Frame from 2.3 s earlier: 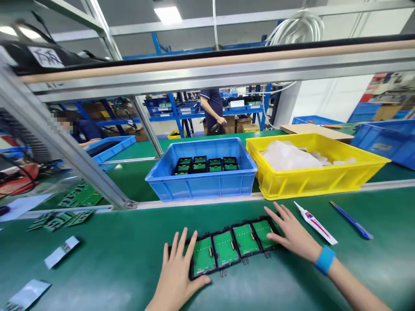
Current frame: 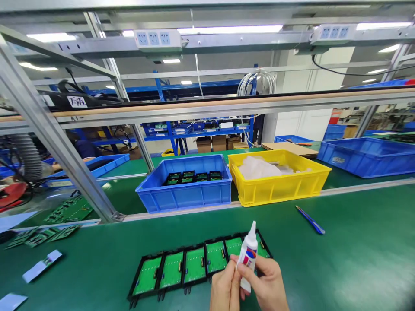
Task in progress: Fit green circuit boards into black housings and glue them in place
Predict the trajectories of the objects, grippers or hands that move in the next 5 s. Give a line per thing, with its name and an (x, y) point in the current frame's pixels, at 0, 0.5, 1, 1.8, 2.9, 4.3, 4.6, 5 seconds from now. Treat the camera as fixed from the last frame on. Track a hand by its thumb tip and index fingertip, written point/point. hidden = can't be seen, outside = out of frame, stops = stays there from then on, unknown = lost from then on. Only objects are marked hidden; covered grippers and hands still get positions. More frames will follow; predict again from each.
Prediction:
white glue tube: (248, 257) (247, 254) (246, 251) (234, 247) (250, 239) (289, 277) (286, 277) (282, 277)

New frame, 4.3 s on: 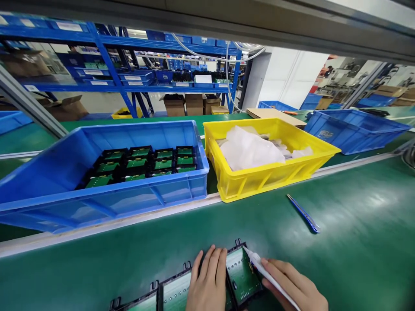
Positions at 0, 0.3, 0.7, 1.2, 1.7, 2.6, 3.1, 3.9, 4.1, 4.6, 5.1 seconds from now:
white glue tube: (271, 278) (268, 281) (264, 285) (263, 288) (263, 290) (262, 292) (266, 261) (267, 261) (259, 266) (255, 268) (253, 268)
left hand: (238, 288)/(229, 248) (238, 302)/(229, 249) (249, 307)/(229, 249) (249, 304)/(229, 251) (247, 304)/(229, 252) (246, 309)/(228, 251) (246, 307)/(228, 251) (236, 307)/(230, 251) (233, 304)/(229, 251) (231, 302)/(229, 251) (231, 299)/(229, 250)

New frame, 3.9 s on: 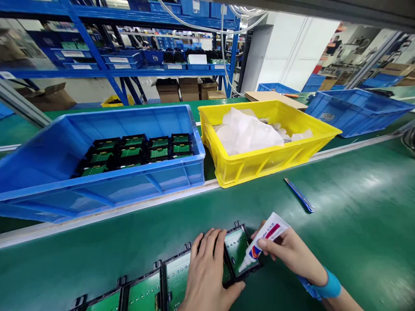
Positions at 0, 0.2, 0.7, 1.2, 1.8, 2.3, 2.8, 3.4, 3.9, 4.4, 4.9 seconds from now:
white glue tube: (263, 239) (256, 244) (252, 245) (250, 246) (247, 243) (247, 243) (248, 242) (248, 243) (248, 243) (248, 244) (259, 265)
left hand: (234, 278)/(228, 232) (231, 276)/(227, 232) (229, 275)/(227, 232) (229, 272)/(227, 231) (229, 273)/(227, 232) (230, 273)/(228, 232) (230, 272)/(227, 232) (231, 272)/(227, 232) (230, 272)/(227, 232) (230, 269)/(228, 231) (231, 267)/(228, 231)
right hand: (256, 238)/(253, 241) (248, 246)/(249, 249) (244, 253)/(248, 256) (241, 255)/(249, 257) (237, 260)/(247, 260) (238, 259)/(246, 259) (238, 257)/(246, 257) (239, 255)/(246, 255) (239, 254)/(245, 253) (240, 254)/(244, 255) (250, 262)/(243, 267)

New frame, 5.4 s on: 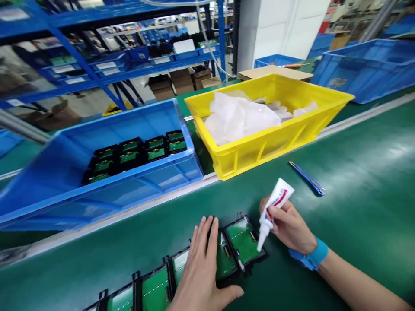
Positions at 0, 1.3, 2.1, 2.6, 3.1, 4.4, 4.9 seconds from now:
white glue tube: (273, 210) (222, 275) (223, 277) (219, 279) (226, 255) (218, 264) (216, 260)
left hand: (230, 279)/(215, 220) (221, 294)/(204, 239) (220, 291)/(204, 239) (220, 292)/(204, 240) (221, 290)/(204, 238) (223, 295)/(202, 240) (223, 294)/(202, 239)
right hand: (265, 208)/(262, 215) (224, 273)/(216, 261) (228, 278)/(216, 266) (220, 276)/(213, 264) (216, 246)/(215, 248) (201, 277)/(206, 280) (199, 274)/(206, 274)

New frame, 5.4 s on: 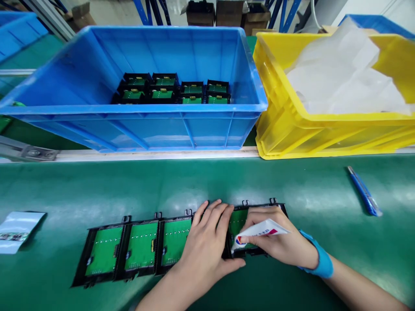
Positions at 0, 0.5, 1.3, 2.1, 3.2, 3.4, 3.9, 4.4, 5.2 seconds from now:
white glue tube: (257, 232) (258, 239) (262, 246) (280, 229) (220, 260) (219, 261) (220, 262) (215, 266) (214, 266)
left hand: (241, 262)/(236, 209) (242, 260)/(237, 208) (241, 259)/(237, 209) (213, 274)/(208, 206) (211, 266)/(207, 213) (211, 265)/(207, 213) (210, 266)/(208, 213) (210, 265)/(208, 213) (208, 261)/(208, 213)
right hand: (237, 237)/(243, 240) (242, 238)/(243, 243) (246, 240)/(241, 247) (250, 226)/(257, 241) (223, 258)/(215, 240) (222, 260)/(213, 242) (224, 258)/(214, 243) (221, 261)/(212, 245) (219, 258)/(211, 245)

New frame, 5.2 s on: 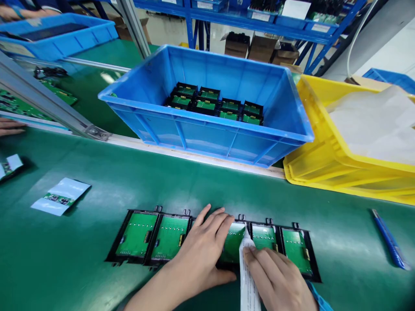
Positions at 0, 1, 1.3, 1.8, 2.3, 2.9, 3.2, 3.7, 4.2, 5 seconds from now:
white glue tube: (248, 273) (245, 272) (248, 274) (315, 246) (257, 251) (250, 259) (250, 257) (251, 255) stops
left hand: (231, 268)/(239, 221) (233, 266)/(237, 220) (232, 272)/(238, 219) (233, 281)/(234, 219) (230, 279)/(234, 220) (224, 270)/(234, 220) stops
right hand: (256, 266)/(242, 252) (256, 265)/(242, 256) (257, 267)/(242, 254) (278, 239)/(283, 251) (235, 250)/(239, 259) (236, 252)/(234, 261) (235, 251)/(235, 263) (238, 250)/(237, 260) stops

